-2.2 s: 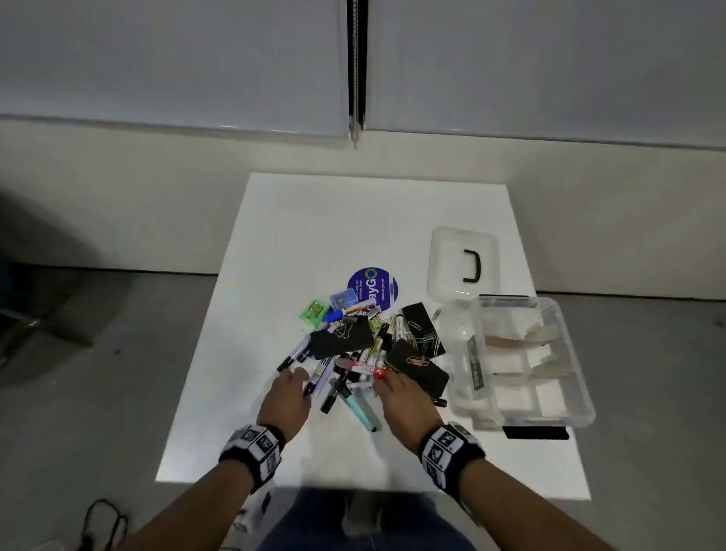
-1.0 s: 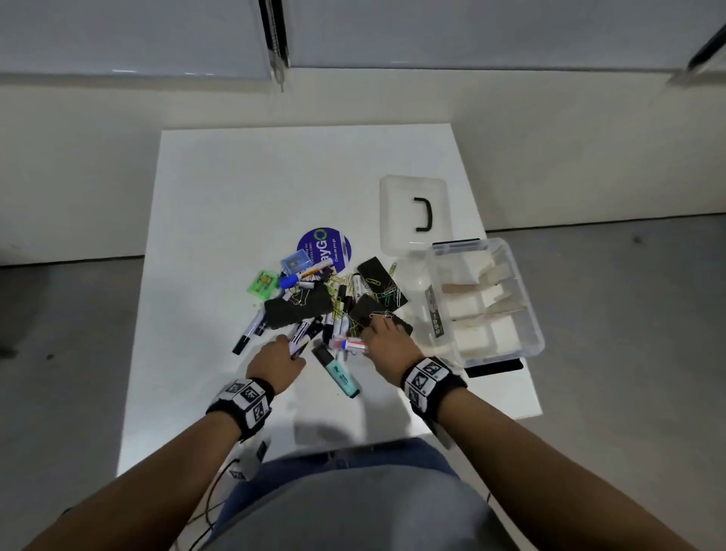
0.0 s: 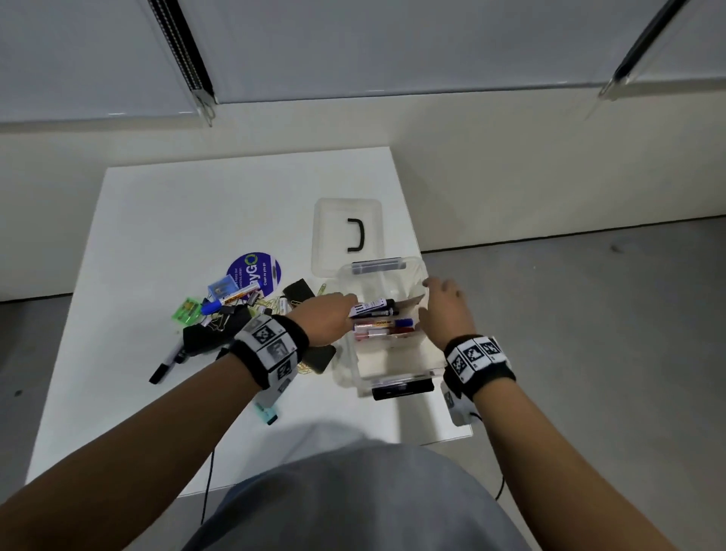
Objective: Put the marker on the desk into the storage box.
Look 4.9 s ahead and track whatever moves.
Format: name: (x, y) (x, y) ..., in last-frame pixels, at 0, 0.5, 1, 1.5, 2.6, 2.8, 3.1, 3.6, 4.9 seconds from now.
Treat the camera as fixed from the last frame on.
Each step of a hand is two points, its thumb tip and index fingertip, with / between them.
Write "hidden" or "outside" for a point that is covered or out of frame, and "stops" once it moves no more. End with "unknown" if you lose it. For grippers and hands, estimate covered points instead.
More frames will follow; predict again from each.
bunch of black-capped white markers: (372, 308) (391, 321) (372, 317) (372, 317) (372, 317) (372, 317) hidden hidden hidden
black and grey marker: (169, 362) (169, 362) (179, 356) (188, 350) (178, 358) (160, 351) (237, 297) (335, 296) (375, 331)
teal highlighter: (267, 414) (267, 414) (267, 414) (271, 361) (275, 333) (288, 324) (333, 291) (388, 306) (372, 320)
left hand: (351, 318)/(349, 314) (377, 325)/(388, 309) (187, 333)/(186, 321) (183, 365)/(176, 352) (166, 368)/(162, 376) (147, 353)/(132, 368) (207, 314)/(212, 313) (308, 309)/(313, 307) (340, 300)/(325, 291)
right hand: (428, 311)/(424, 287) (421, 319)/(414, 277) (254, 370)/(261, 366) (260, 373)/(264, 358) (260, 351)/(276, 319) (281, 351)/(285, 323) (335, 302)/(328, 291) (403, 309)/(398, 305) (377, 382)/(377, 362)

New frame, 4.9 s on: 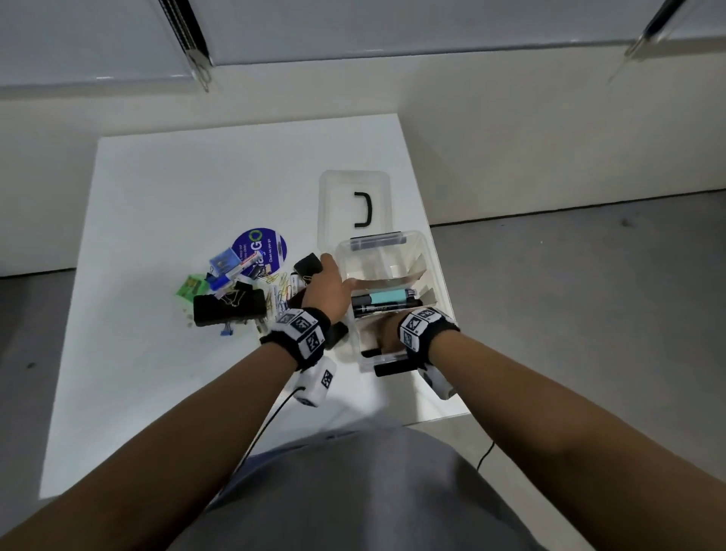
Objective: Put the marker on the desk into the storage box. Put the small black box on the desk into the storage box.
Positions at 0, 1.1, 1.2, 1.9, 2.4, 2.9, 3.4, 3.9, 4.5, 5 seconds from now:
white marker with black cap: (292, 285) (292, 285) (289, 289) (288, 250) (362, 286) (385, 303) hidden hidden hidden hidden
white marker with blue cap: (235, 270) (235, 270) (235, 270) (235, 270) (258, 251) (313, 234) (396, 301) (375, 304) stops
slim white marker with black cap: (243, 316) (243, 316) (243, 316) (238, 286) (280, 257) (318, 231) (398, 294) (386, 293) stops
small black box: (229, 307) (229, 307) (229, 307) (229, 307) (229, 307) (229, 307) (229, 307) (215, 301) (223, 296) (233, 312)
small black box with yellow side: (336, 333) (336, 333) (336, 333) (336, 333) (336, 333) (336, 333) (336, 333) (291, 306) (298, 301) (284, 285)
left hand: (350, 278)/(334, 269) (267, 339)/(244, 315) (262, 343)/(238, 317) (239, 308)/(241, 297) (246, 270)/(243, 257) (305, 243)/(299, 235) (385, 304)/(400, 284) (229, 287)/(240, 266) (237, 319)/(224, 293) (230, 297)/(228, 310)
right hand: (386, 360)/(385, 339) (288, 320)/(287, 311) (289, 296)/(292, 293) (279, 255)/(288, 259) (372, 286)/(353, 274) (431, 295)/(433, 274) (428, 296)/(430, 268) (292, 301)/(294, 288) (280, 316)/(313, 302) (257, 303)/(265, 293)

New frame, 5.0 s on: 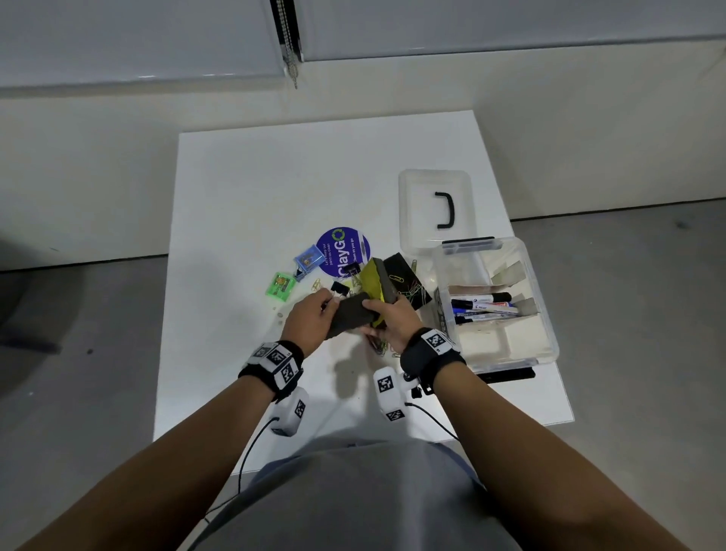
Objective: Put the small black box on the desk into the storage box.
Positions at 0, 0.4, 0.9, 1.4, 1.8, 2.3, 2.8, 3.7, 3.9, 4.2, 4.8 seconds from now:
small black box: (347, 315) (350, 319) (316, 324) (329, 310) (317, 309) (410, 290) (505, 312) (532, 358) (532, 358) (532, 358) hidden
small black box with yellow side: (378, 286) (377, 286) (357, 307) (354, 292) (356, 295) (470, 278) (486, 357) (501, 360) stops
left hand: (334, 298)/(330, 311) (344, 298)/(337, 306) (334, 281)/(336, 310) (333, 274)/(331, 293) (317, 273)/(317, 291) (413, 245)/(410, 268) (489, 303)/(489, 276) (476, 294)/(469, 268) (453, 289)/(440, 270) (453, 287)/(441, 278) (390, 289)/(414, 264)
right hand: (362, 305)/(366, 295) (363, 308)/(368, 299) (351, 330)/(356, 290) (365, 311)/(358, 299) (357, 316)/(364, 271) (491, 286)/(475, 269) (503, 350)/(487, 353) (541, 346)/(528, 338) (524, 343)/(512, 341) (510, 336)/(502, 336) (474, 328)/(466, 334)

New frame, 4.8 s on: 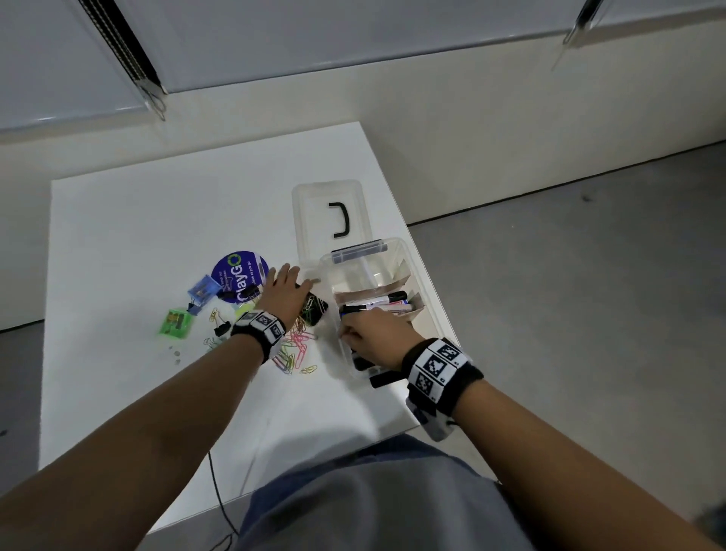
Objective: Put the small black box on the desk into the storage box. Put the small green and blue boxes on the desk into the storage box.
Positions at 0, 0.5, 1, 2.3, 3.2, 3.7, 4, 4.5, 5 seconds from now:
small black box with white side: (307, 304) (269, 310) (263, 296) (370, 336) (362, 339) (383, 328) (383, 328) (383, 328) hidden
small green box: (176, 324) (176, 324) (176, 324) (176, 324) (176, 324) (183, 319) (184, 320) (207, 298) (369, 341)
small blue box: (204, 290) (204, 290) (204, 290) (204, 290) (204, 290) (204, 290) (193, 298) (230, 267) (391, 317)
left hand: (286, 306)/(308, 277) (258, 330)/(259, 297) (256, 306)/(252, 287) (333, 292)/(322, 275) (311, 295)/(307, 287) (181, 331)/(171, 310) (177, 337)/(172, 311) (222, 301)/(200, 286) (387, 360)/(371, 323)
right hand: (350, 331)/(346, 339) (280, 307)/(284, 293) (288, 291)/(286, 287) (402, 347)/(393, 346) (373, 334)/(372, 336) (246, 318)/(233, 304) (206, 295)/(187, 281) (221, 278)/(229, 246) (381, 320)/(384, 307)

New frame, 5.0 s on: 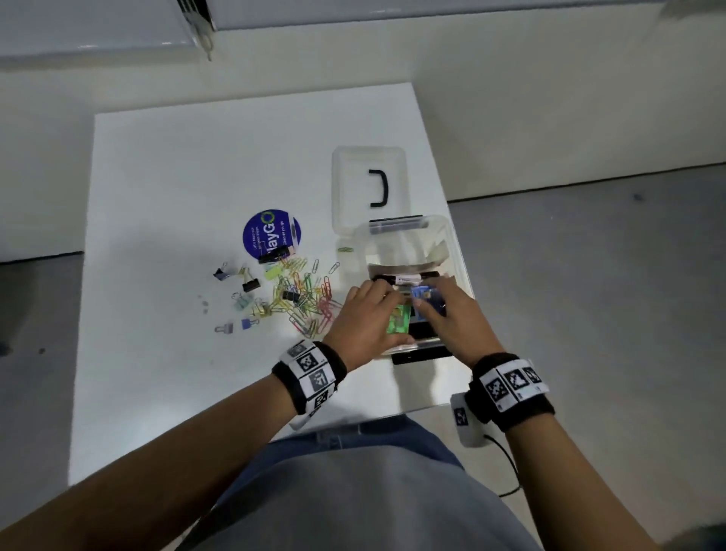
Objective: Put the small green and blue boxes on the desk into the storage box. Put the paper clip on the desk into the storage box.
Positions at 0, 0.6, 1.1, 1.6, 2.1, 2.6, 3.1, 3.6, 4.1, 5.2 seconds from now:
small blue box: (425, 298) (414, 318) stops
bunch of colored paper clips: (313, 301) (313, 301) (313, 301) (314, 307) (314, 269) (383, 230) (382, 244) (382, 258) stops
bunch of colored paper clips: hidden hidden hidden hidden (317, 319) (317, 319) (317, 319) (317, 319) (314, 317) (376, 236)
left hand: (415, 341)/(403, 301) (379, 300)/(373, 298) (263, 316)/(275, 296) (295, 315)/(301, 296) (292, 272)/(293, 265) (372, 226)/(374, 220) (310, 257)/(319, 253) (263, 298)/(275, 277) (281, 335)/(290, 312) (358, 244)/(359, 240)
right hand: (415, 300)/(419, 286) (418, 297)/(417, 295) (317, 320)/(313, 282) (320, 320)/(323, 304) (328, 270)/(328, 269) (400, 244)/(399, 245) (348, 251)/(339, 239) (319, 281)/(330, 254) (319, 333)/(322, 303) (390, 231)/(392, 225)

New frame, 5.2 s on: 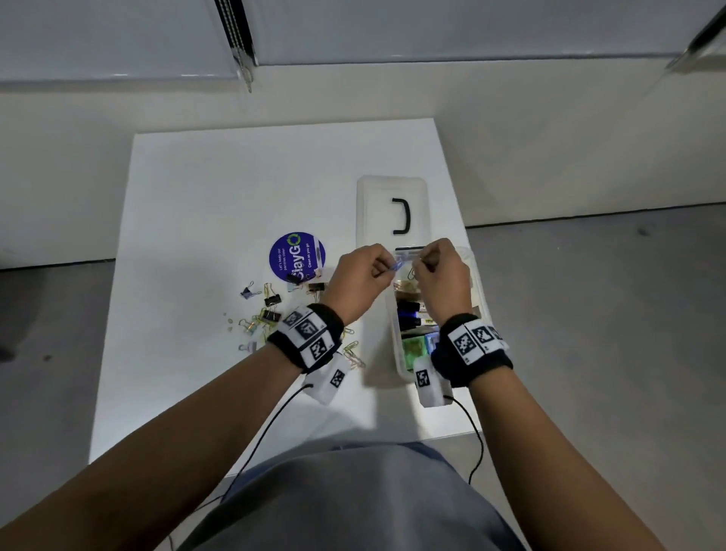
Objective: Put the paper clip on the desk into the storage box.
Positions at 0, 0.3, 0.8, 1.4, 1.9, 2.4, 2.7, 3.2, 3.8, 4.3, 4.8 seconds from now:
bunch of colored paper clips: (405, 265) (412, 263) (402, 284) (402, 284) (402, 284) (402, 284) (402, 284) hidden hidden hidden hidden
black binder clip: (316, 287) (316, 287) (316, 287) (316, 287) (316, 287) (316, 287) (316, 287) (316, 287) (316, 287) (288, 300) (270, 296)
left hand: (392, 273)/(393, 269) (400, 274)/(408, 260) (390, 279)/(389, 262) (396, 274)/(397, 263) (392, 273)/(398, 262) (388, 275)/(392, 265) (379, 276)/(377, 265) (288, 332)/(301, 315) (303, 300)/(305, 281) (289, 302)/(285, 299) (297, 332)/(302, 302)
right hand: (422, 261)/(424, 256) (423, 271)/(421, 261) (455, 273)/(445, 272) (455, 283)/(441, 287) (465, 275)/(456, 280) (451, 262)/(445, 271) (408, 258)/(399, 260) (335, 328)/(331, 296) (330, 326)/(329, 292) (322, 311)/(312, 286) (329, 356)/(323, 313)

